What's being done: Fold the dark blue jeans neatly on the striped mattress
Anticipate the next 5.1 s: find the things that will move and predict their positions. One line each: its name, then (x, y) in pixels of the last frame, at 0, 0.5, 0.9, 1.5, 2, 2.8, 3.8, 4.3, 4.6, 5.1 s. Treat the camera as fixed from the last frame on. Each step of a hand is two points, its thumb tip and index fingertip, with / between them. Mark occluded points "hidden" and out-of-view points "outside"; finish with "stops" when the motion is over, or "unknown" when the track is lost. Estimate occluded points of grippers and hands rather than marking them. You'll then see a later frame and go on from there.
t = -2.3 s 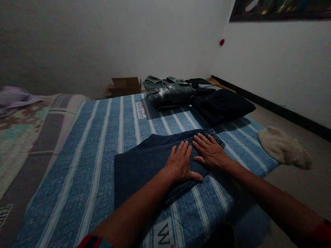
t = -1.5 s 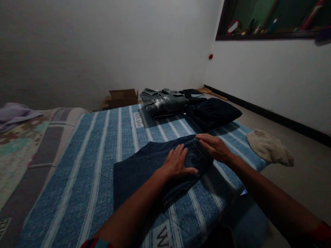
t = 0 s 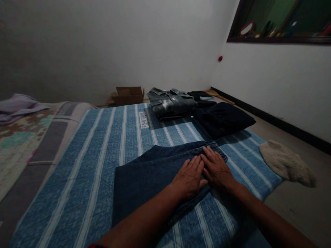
left hand: (209, 182)/(205, 162) (213, 187)/(205, 161) (214, 187)/(206, 159) (215, 187)/(206, 160) (215, 187)/(206, 161) (215, 187)/(206, 161) (215, 186)/(203, 159) (215, 186)/(201, 158) (212, 185)/(205, 162) (212, 186)/(204, 159)
right hand: (204, 166)/(200, 156) (201, 151)/(202, 153) (201, 152)/(202, 155) unknown

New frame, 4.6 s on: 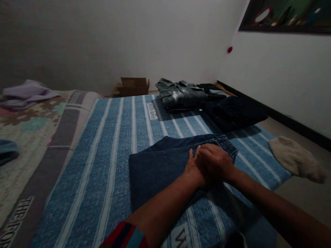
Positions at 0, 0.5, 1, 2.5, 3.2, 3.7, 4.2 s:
left hand: (221, 175)/(213, 153) (221, 176)/(212, 151) (217, 187)/(201, 155) (217, 184)/(198, 151) (218, 178)/(199, 151) (221, 176)/(203, 149) (220, 175)/(205, 150)
right hand: (203, 153)/(200, 153) (200, 156)/(196, 150) (198, 157)/(195, 150) (203, 158)/(199, 150) (225, 148)/(220, 142) (213, 153)/(210, 146) (232, 154)/(228, 156)

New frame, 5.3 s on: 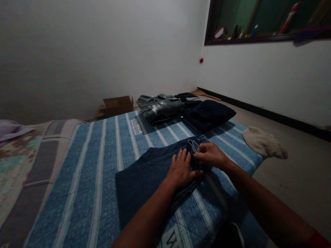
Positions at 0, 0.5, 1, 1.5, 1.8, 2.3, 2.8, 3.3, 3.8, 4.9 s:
dark blue jeans: (158, 176) (157, 177) (155, 176) (155, 176) (153, 175) (154, 175) (155, 175) (157, 175) (157, 175) (164, 178)
left hand: (202, 172)/(190, 153) (198, 168)/(193, 153) (181, 156)/(181, 163) (179, 159)/(181, 158) (174, 151)/(175, 155) (176, 151)/(176, 156) (184, 155)/(184, 162) (193, 164)/(196, 163) (186, 160)/(189, 161) (167, 154)/(169, 156)
right hand: (194, 155)/(199, 157) (185, 154)/(190, 157) (203, 147)/(206, 151) (204, 152)/(206, 154) (202, 153)/(206, 156) (202, 153)/(207, 158) (194, 145)/(195, 151) (197, 147)/(201, 151) (200, 152)/(201, 151) (200, 149)/(201, 151)

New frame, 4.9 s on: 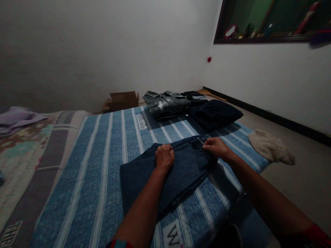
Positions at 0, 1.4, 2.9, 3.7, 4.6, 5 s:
left hand: (171, 151)/(172, 152) (171, 151)/(172, 152) (202, 162)/(203, 152) (201, 162)/(202, 152) (208, 170)/(202, 152) (209, 172)/(201, 152)
right hand: (203, 148)/(204, 150) (198, 147)/(203, 148) (208, 154)/(209, 153) (212, 166)/(210, 165) (206, 162)/(215, 165) (207, 160)/(209, 161)

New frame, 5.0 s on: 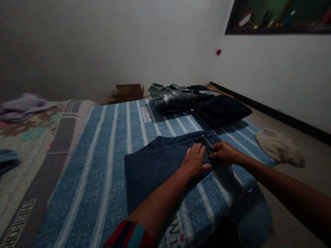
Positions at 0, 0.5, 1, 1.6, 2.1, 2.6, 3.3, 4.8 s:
right hand: (210, 156)/(212, 157) (209, 155)/(214, 155) (210, 154)/(215, 153) (213, 164)/(213, 159) (210, 163)/(213, 160) (214, 157)/(214, 156) (204, 148)/(198, 140) (201, 147)/(197, 139)

